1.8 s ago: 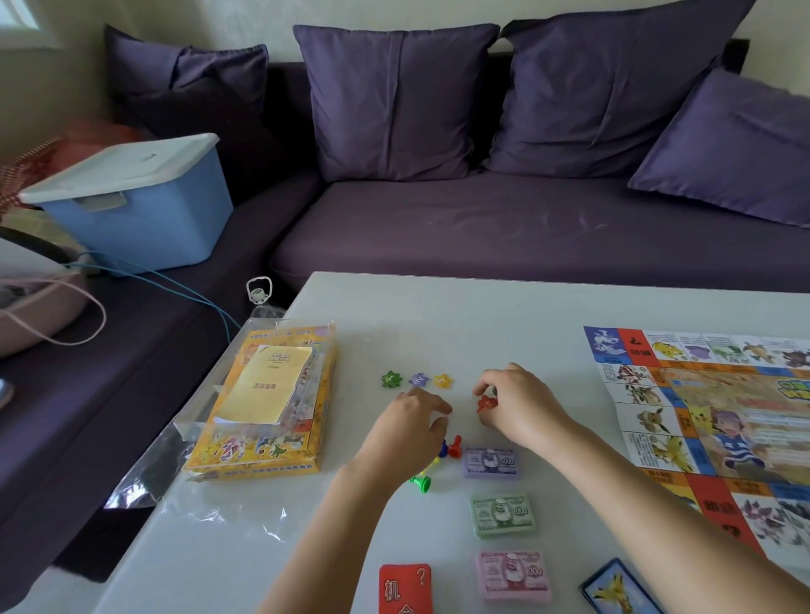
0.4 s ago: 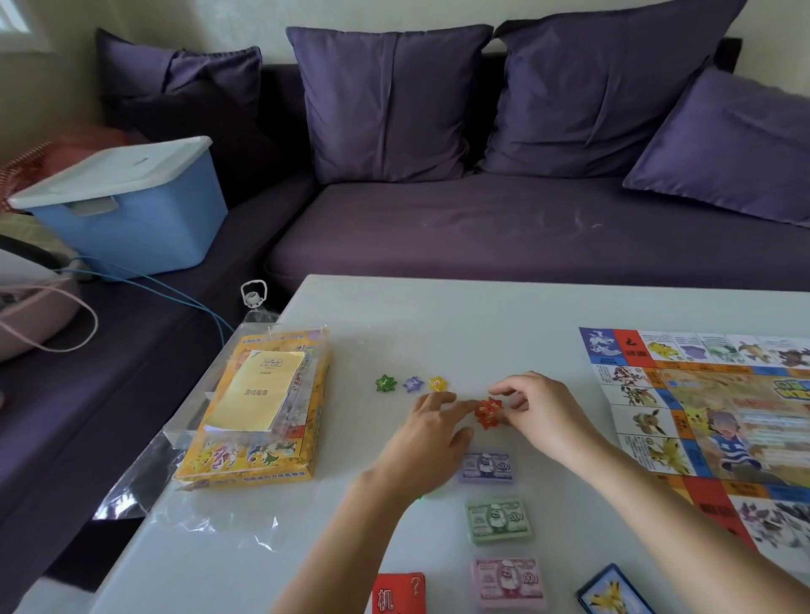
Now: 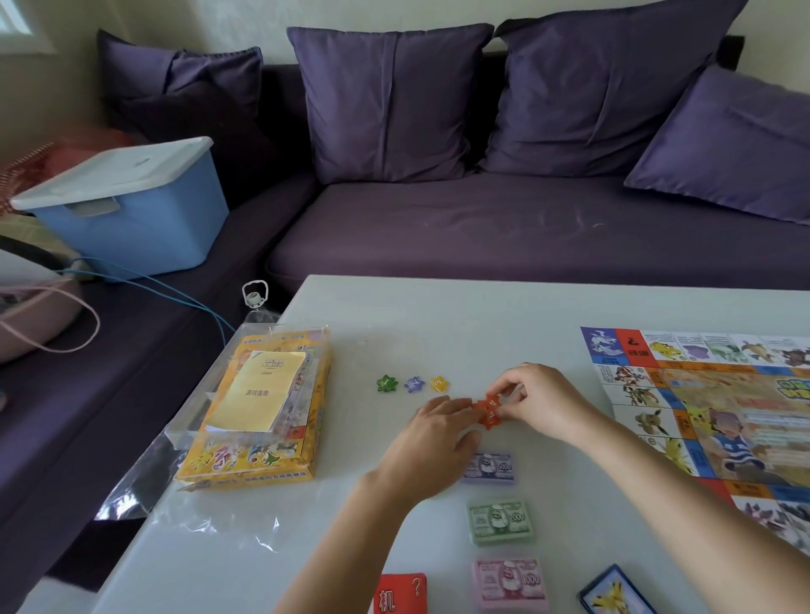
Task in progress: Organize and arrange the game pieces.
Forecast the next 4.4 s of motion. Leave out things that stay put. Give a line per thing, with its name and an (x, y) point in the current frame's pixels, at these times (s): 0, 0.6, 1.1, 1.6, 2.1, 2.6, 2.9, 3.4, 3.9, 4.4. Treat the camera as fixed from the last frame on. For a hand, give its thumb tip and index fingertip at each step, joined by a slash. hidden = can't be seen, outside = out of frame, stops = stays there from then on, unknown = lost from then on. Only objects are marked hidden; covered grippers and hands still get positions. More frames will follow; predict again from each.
red star-shaped game pieces: (487, 411) (489, 411) (484, 407) (483, 409) (482, 405) (473, 392) (461, 376) (461, 380) (469, 383) (469, 383)
left hand: (478, 430)/(487, 403) (470, 423)/(484, 401) (449, 419)/(468, 401) (438, 415)/(458, 403) (436, 409)/(451, 401) (405, 410)/(412, 415) (400, 408)/(405, 422) (400, 409)/(407, 403) (557, 545)/(549, 551) outside
right hand: (492, 413)/(486, 398) (503, 389)/(495, 386) (476, 431)/(486, 399) (476, 425)/(465, 396) (466, 417)/(470, 393) (471, 399)/(473, 390) (458, 387)/(460, 383) (455, 382)/(470, 366) (601, 582)/(563, 504) outside/(580, 604)

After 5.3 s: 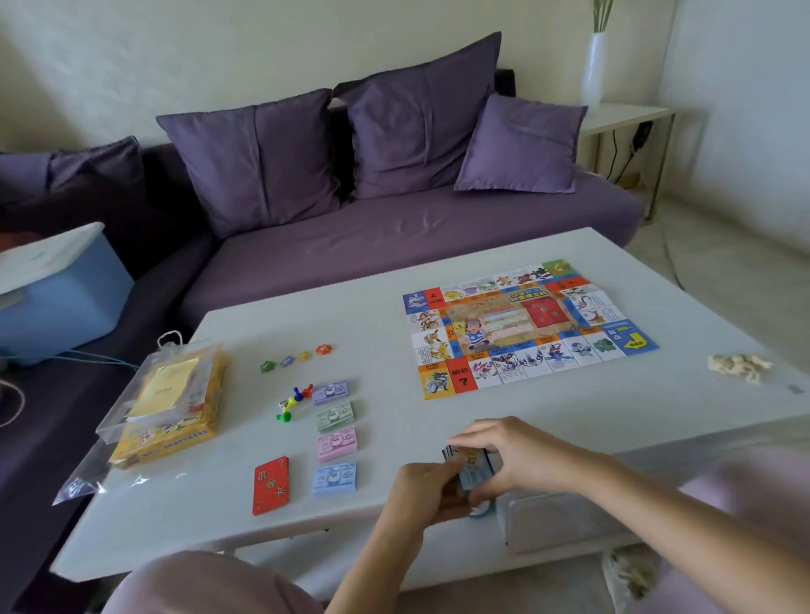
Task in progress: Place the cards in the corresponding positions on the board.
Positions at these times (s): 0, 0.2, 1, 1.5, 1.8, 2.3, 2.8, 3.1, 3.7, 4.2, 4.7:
stack of character cards: (470, 468) (464, 441) (429, 394) (423, 399) (444, 407) (426, 402) (396, 392) (347, 392) (343, 392) (348, 392) (359, 390)
blue card with yellow bird: hidden hidden hidden hidden hidden (442, 386) (418, 378) (392, 347) (383, 375) stops
left hand: (459, 463)/(472, 486) (462, 423)/(481, 424) (430, 375)/(436, 372) (426, 380)/(431, 379) (452, 383)/(455, 380) (432, 388)/(439, 377) (399, 370)/(406, 365) (342, 379)/(345, 370) (339, 384)/(336, 376) (341, 386)/(337, 378) (355, 384)/(354, 376)
right hand: (465, 495)/(445, 450) (464, 460)/(441, 403) (485, 387)/(471, 368) (477, 374)/(471, 353) (446, 367)/(455, 377) (443, 365)/(435, 357) (412, 363)/(410, 349) (393, 336)/(382, 332) (379, 370)/(383, 363) (381, 370)/(385, 363) (375, 333)/(377, 347)

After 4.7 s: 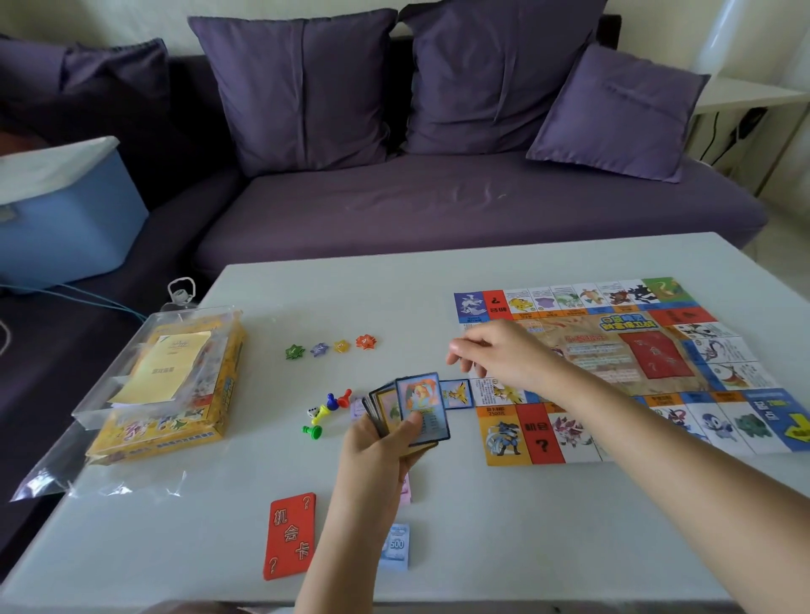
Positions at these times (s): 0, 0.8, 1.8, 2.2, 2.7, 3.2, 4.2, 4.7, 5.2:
stack of character cards: (413, 410) (532, 346) (589, 278) (584, 278) (585, 278) (582, 283) (561, 331) (500, 294) (483, 291)
blue card with orange creature: hidden (616, 312) (647, 264) stops
yellow card with green creature: hidden hidden hidden hidden hidden hidden (614, 323) (575, 261) (548, 273)
left hand: (420, 418)/(420, 405) (537, 323)/(558, 330) (589, 269)/(597, 266) (584, 270)/(594, 264) (584, 270)/(596, 265) (581, 272)/(590, 276) (591, 335)/(587, 327) (507, 288)/(511, 283) (486, 284)/(487, 277)
right hand: (451, 344)/(449, 363) (612, 312)/(619, 298) (649, 265)/(659, 271) (642, 268)/(657, 278) (637, 267)/(656, 276) (649, 240)/(643, 240) (612, 322)/(598, 304) (578, 257)/(579, 256) (549, 272)/(549, 256)

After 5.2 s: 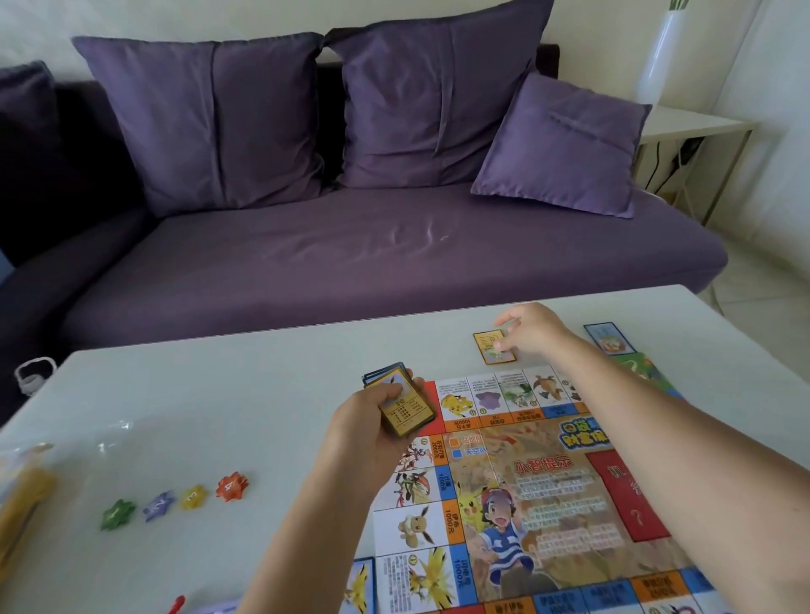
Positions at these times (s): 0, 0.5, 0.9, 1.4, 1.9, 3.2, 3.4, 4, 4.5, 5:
stack of character cards: (401, 400) (407, 405) (413, 403) (408, 403) (411, 472) outside stops
yellow Eevee card: hidden hidden hidden hidden hidden (334, 525) (334, 533) (339, 539) stops
left hand: (403, 392)/(408, 376) (410, 397)/(412, 382) (415, 393)/(422, 376) (396, 387)/(415, 371) (415, 457)/(423, 452) (285, 605)/(299, 571) stops
right hand: (495, 348)/(495, 324) (499, 351)/(495, 329) (499, 350)/(496, 328) (498, 341)/(498, 324) (492, 380)/(482, 380) (335, 503)/(339, 493) (336, 515)/(339, 502) (342, 520)/(340, 506) (342, 518)/(337, 508) (336, 516)/(329, 509)

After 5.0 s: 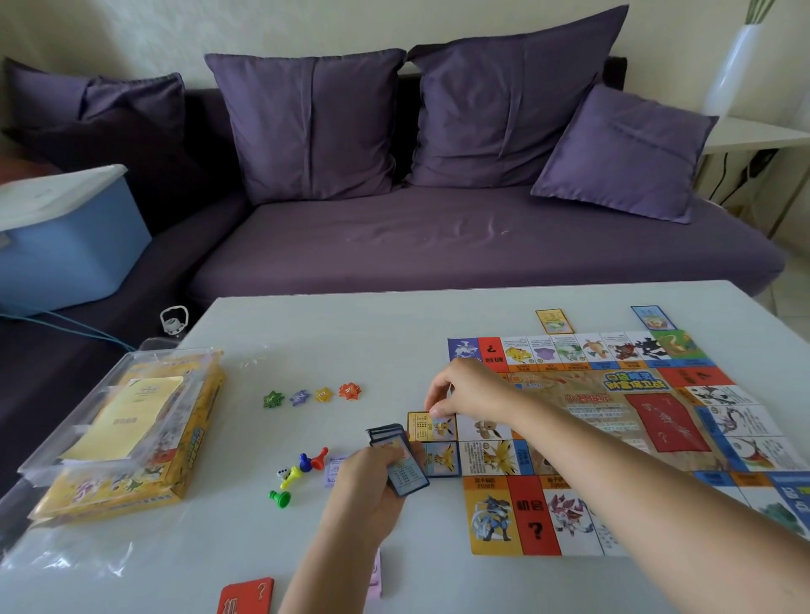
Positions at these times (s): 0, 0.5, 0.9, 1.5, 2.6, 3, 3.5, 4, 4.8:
stack of character cards: (400, 462) (407, 439) (460, 455) (497, 479) (418, 449) (417, 452) (418, 452) (425, 440) (476, 475)
blue card with red and yellow creature: hidden hidden (484, 464) (560, 461) (427, 397) stops
left hand: (404, 455)/(407, 437) (412, 433)/(423, 414) (501, 464)/(489, 445) (502, 470)/(506, 462) (417, 444)/(415, 439) (416, 447)/(414, 442) (417, 448)/(414, 442) (424, 430)/(426, 426) (487, 468)/(483, 459)
right hand: (430, 412)/(424, 409) (469, 371)/(464, 371) (503, 444)/(507, 437) (562, 441)/(527, 400) (421, 392)/(419, 380) (425, 400)/(423, 388) (423, 403)/(423, 390) (441, 345)/(440, 350) (513, 408)/(497, 388)

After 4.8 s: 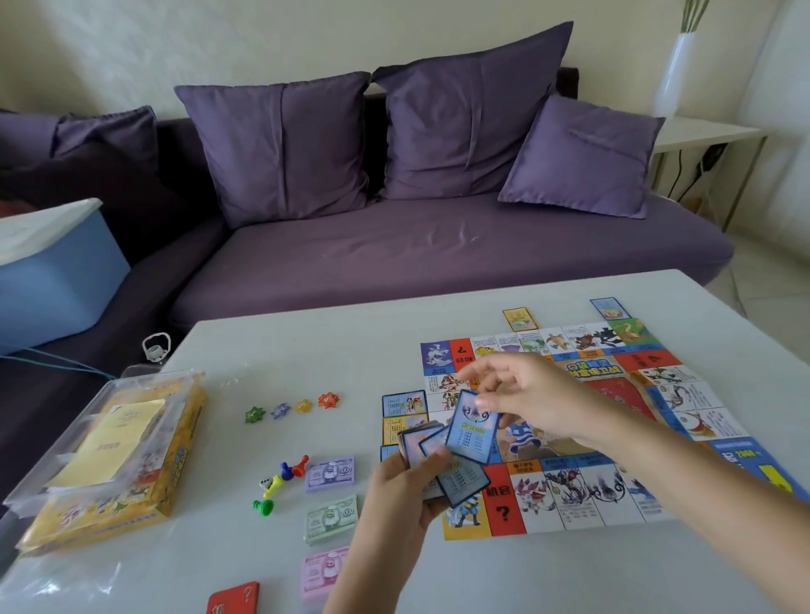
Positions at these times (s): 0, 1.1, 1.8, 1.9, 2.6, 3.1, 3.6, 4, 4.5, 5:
stack of character cards: (443, 466) (465, 544) (538, 542) (546, 541) (559, 553) (567, 565) (534, 572) (418, 523) (367, 379) (363, 344)
blue card with dark creature: (473, 427) (637, 545) (666, 586) (663, 581) (646, 564) (662, 583) (662, 583) (662, 583) (662, 583) hidden
blue card with pale creature: hidden hidden hidden hidden hidden hidden (606, 587) (579, 533) (469, 342) (433, 313)
left hand: (452, 458)/(449, 451) (456, 547)/(458, 525) (528, 543)/(524, 516) (538, 542)/(534, 518) (551, 555)/(547, 532) (569, 570)/(572, 537) (557, 569)/(559, 544) (422, 504)/(432, 498) (370, 366)/(378, 363) (366, 334)/(371, 329)
right hand: (471, 401)/(456, 383) (623, 516)/(620, 507) (640, 561)/(679, 560) (639, 554)/(681, 562) (631, 527)/(671, 550) (643, 550)/(658, 564) (611, 575)/(614, 593) (580, 548)/(572, 510) (470, 334)/(469, 327) (440, 310)/(430, 288)

